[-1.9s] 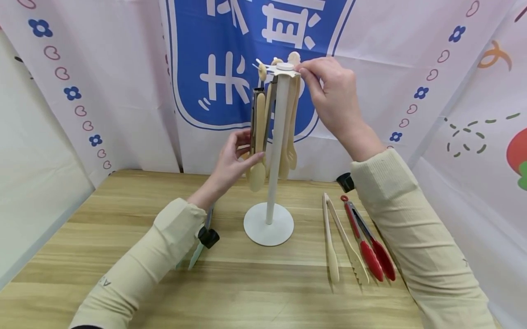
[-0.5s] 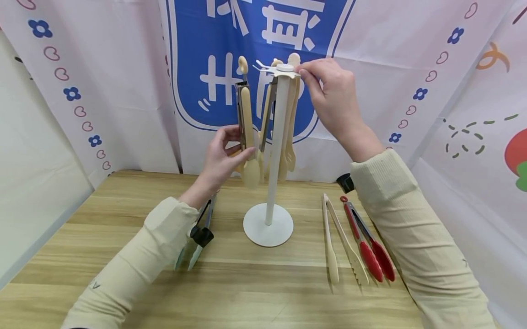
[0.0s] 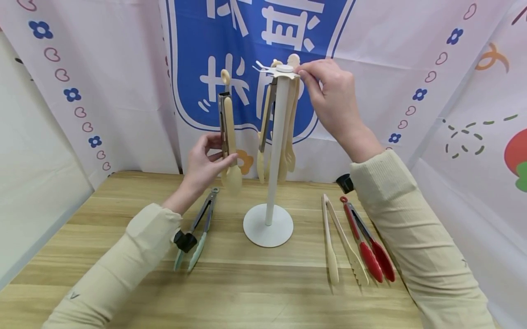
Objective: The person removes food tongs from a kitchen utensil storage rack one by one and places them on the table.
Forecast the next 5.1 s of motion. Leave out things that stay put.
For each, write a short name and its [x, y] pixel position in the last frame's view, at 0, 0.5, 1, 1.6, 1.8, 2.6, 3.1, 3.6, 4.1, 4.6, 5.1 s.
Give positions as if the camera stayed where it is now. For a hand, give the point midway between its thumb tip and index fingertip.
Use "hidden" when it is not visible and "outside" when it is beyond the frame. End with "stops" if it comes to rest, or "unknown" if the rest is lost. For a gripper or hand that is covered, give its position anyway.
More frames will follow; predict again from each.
cream and steel tongs: [229, 133] [214, 140] [202, 149] [188, 155] [183, 161] [172, 184] [172, 197] [172, 207] [171, 218] [173, 224] [172, 226]
left hand: [224, 147] [210, 153] [196, 157] [183, 162] [179, 164] [166, 183] [168, 195] [169, 205] [168, 214] [169, 219] [169, 222]

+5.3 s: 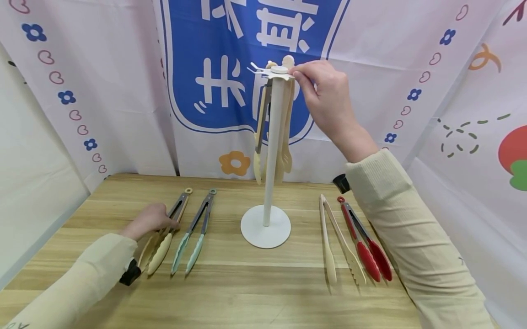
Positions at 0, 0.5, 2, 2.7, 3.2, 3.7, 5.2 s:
cream and steel tongs: [168, 229] [167, 230] [164, 244] [164, 244] [164, 244] hidden hidden
left hand: [166, 225] [167, 226] [209, 183] [228, 166] [237, 158] [244, 150] [254, 141]

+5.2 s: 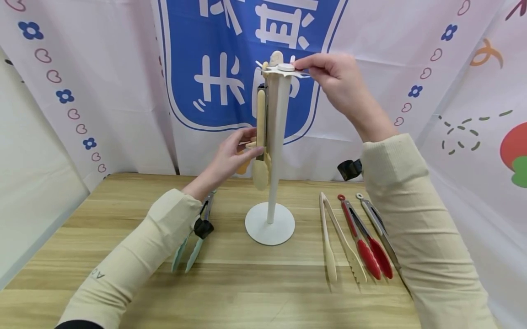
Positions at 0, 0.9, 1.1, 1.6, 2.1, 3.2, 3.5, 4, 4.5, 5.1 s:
cream and steel tongs with side rests: [261, 128] [261, 129] [261, 128] [262, 128] hidden [254, 122] [249, 120] [240, 123] [231, 128] [221, 137]

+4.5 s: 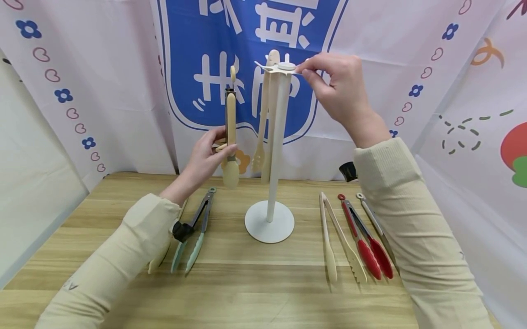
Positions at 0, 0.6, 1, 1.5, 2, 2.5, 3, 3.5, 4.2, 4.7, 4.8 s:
cream and steel tongs with side rests: [231, 128] [222, 137] [215, 143] [201, 149] [189, 153] [174, 157] [165, 163] [158, 174] [144, 189] [139, 204] [139, 207]
left hand: [227, 138] [216, 145] [208, 150] [194, 155] [181, 158] [166, 160] [155, 165] [147, 172] [136, 184] [133, 203] [133, 207]

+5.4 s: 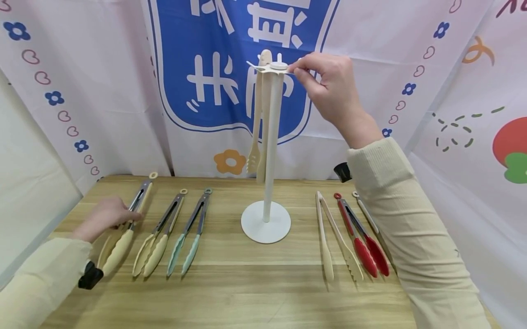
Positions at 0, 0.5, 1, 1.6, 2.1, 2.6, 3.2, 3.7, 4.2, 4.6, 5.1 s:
left hand: [128, 220] [131, 226] [132, 228] [134, 226] [136, 227] [167, 188] [221, 152] [244, 148] [254, 141] [254, 137] [256, 133]

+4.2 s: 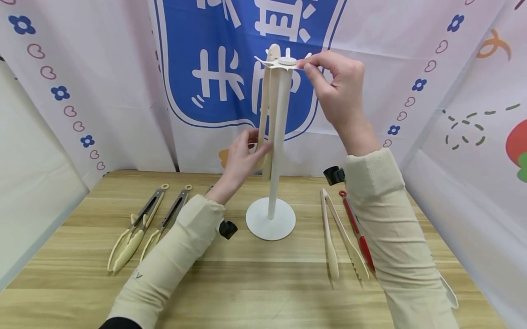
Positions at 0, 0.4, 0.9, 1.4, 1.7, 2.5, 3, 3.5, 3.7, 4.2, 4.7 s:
beige plastic tongs: [268, 111] [268, 111] [269, 111] [268, 110] [266, 107] [259, 104] [250, 102] [237, 109] [232, 116] [222, 131] [206, 147]
left hand: [260, 138] [261, 134] [262, 130] [262, 128] [260, 126] [251, 121] [243, 117] [232, 127] [228, 132] [216, 146] [201, 159]

